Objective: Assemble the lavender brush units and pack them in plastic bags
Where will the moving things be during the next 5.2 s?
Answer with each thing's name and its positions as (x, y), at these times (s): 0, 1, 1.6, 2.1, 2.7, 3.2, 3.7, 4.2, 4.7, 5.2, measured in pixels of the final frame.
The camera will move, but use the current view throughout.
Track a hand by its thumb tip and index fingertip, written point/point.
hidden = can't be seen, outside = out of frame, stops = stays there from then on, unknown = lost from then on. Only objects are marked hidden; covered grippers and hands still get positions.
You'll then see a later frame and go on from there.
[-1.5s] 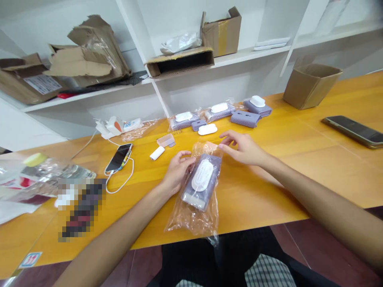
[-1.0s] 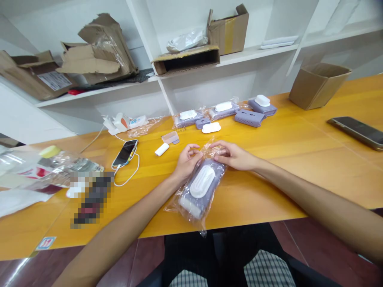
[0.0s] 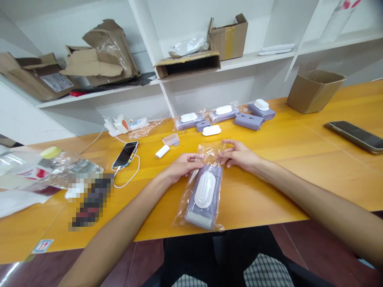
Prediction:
lavender brush unit in clear plastic bag: (204, 194) (217, 190) (215, 189) (215, 188) (215, 187) (215, 186) (212, 185) (213, 192) (213, 185) (205, 181)
left hand: (206, 165)/(205, 160) (201, 155)/(199, 155) (201, 152)/(196, 150) (200, 155)/(195, 152) (196, 156)/(191, 158) (196, 157)/(195, 157) (197, 158)/(200, 151) (199, 181)/(211, 158) (196, 165)/(205, 158) (192, 160)/(199, 158)
right hand: (217, 155)/(221, 141) (219, 151)/(221, 150) (215, 152)/(219, 151) (219, 151)/(219, 147) (225, 154)/(228, 157) (221, 156)/(223, 156) (223, 157)/(213, 151) (224, 170)/(206, 161) (221, 161)/(210, 159) (227, 159)/(217, 164)

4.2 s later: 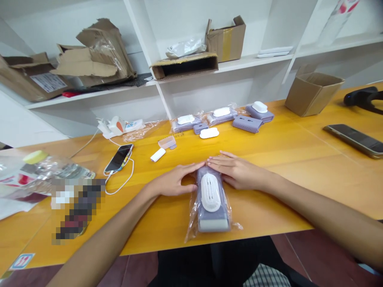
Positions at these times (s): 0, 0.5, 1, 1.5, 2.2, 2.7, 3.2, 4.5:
lavender brush unit in clear plastic bag: (211, 199) (210, 191) (203, 186) (203, 185) (203, 183) (207, 190) (199, 166) (210, 161)
left hand: (196, 188)/(208, 163) (193, 170)/(202, 162) (189, 165)/(197, 162) (188, 164)/(196, 161) (187, 165)/(196, 162) (191, 170)/(201, 162) (181, 152)/(185, 141) (181, 158)/(183, 153)
right hand: (223, 176)/(204, 166) (219, 165)/(208, 164) (226, 163)/(215, 169) (228, 165)/(207, 159) (226, 166)/(211, 165) (226, 158)/(216, 155) (211, 168)/(205, 154) (233, 160)/(230, 142)

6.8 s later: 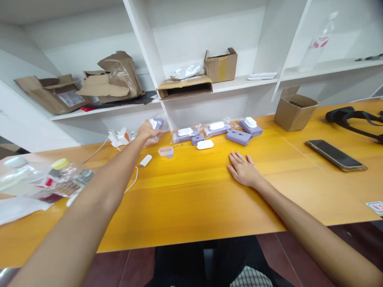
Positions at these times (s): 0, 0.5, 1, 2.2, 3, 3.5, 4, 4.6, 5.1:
lavender brush unit in clear plastic bag: (156, 126) (164, 143) stops
lavender brush body with slots: (238, 137) (238, 137) (238, 137) (238, 137) (238, 137) (237, 137) (238, 173) (237, 185) (224, 186)
small white roller: (145, 160) (145, 160) (145, 160) (145, 160) (145, 160) (145, 160) (149, 158) (168, 164) (197, 179)
clear plastic cap: (166, 151) (166, 151) (166, 151) (174, 161) (180, 161) stops
small flat lavender plate: (169, 155) hidden hidden (174, 166) (192, 175) (192, 175) (192, 175) (192, 175) hidden
left hand: (162, 132)/(149, 124) (175, 140)/(164, 141) unknown
right hand: (229, 166)/(229, 156) (229, 166)/(229, 156) (229, 166)/(229, 156) (229, 166)/(228, 157) (229, 166)/(228, 156) (233, 148)/(236, 138) (225, 155)/(233, 160) (218, 166)/(225, 162) (214, 177)/(218, 167)

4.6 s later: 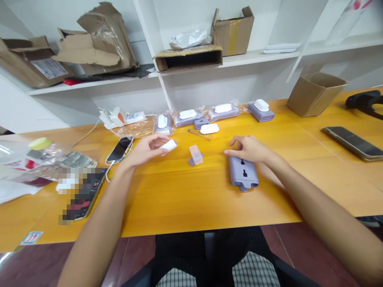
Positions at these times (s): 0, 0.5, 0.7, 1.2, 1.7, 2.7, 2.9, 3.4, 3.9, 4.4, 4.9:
lavender brush body with slots: (243, 171) (230, 172) (232, 175) (223, 161) stops
small white roller: (169, 147) (201, 165) (197, 160) (200, 161) (201, 163) (202, 162) (202, 164) (203, 164) stops
left hand: (169, 151)/(170, 142) (204, 172)/(206, 160) (201, 166)/(203, 153) (202, 164)/(201, 155) (201, 174)/(200, 163) (202, 173)/(200, 162) (203, 174)/(204, 159) (204, 176)/(206, 166) (203, 172)/(207, 161) stops
right hand: (224, 151)/(231, 147) (220, 163)/(223, 152) (225, 177)/(216, 154) (225, 175)/(212, 151) (223, 174)/(212, 150) stops

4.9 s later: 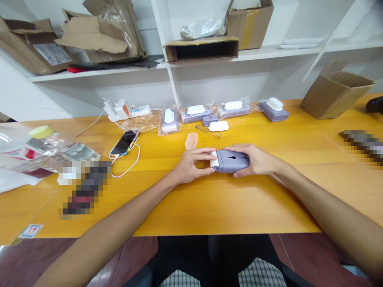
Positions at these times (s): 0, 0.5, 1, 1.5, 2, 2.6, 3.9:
small white roller: (214, 159) (215, 160) (214, 161) (214, 162) (214, 159) (213, 162) (207, 161)
left hand: (214, 171)/(218, 160) (215, 171)/(219, 161) (215, 173)/(217, 161) (216, 175)/(217, 158) (207, 168)/(214, 148) (211, 169)/(217, 155) (204, 160)/(206, 148)
right hand: (233, 177)/(221, 151) (234, 177)/(222, 152) (233, 177)/(221, 152) (232, 178)/(220, 152) (232, 176)/(221, 150) (233, 175)/(221, 151) (241, 147)/(236, 136)

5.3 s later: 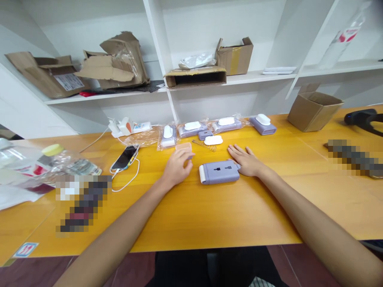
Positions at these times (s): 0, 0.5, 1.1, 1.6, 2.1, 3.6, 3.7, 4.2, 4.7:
clear plastic cap: (184, 147) (183, 148) (188, 151) (188, 150) (184, 151) (191, 152) (190, 155) (192, 163) (193, 165)
left hand: (190, 162)/(195, 156) (181, 156)/(176, 144) (185, 158)/(181, 154) (186, 159)/(186, 154) (188, 160)/(183, 160) (191, 164)/(186, 147) (191, 166)/(187, 147) (194, 174)/(193, 152) (196, 178)/(196, 154)
right hand: (229, 160)/(225, 149) (229, 159)/(225, 150) (231, 159)/(226, 151) (231, 159)/(226, 152) (231, 159)/(225, 152) (231, 157)/(226, 152) (232, 154)/(226, 153) (232, 155)/(226, 157) (230, 168)/(223, 162)

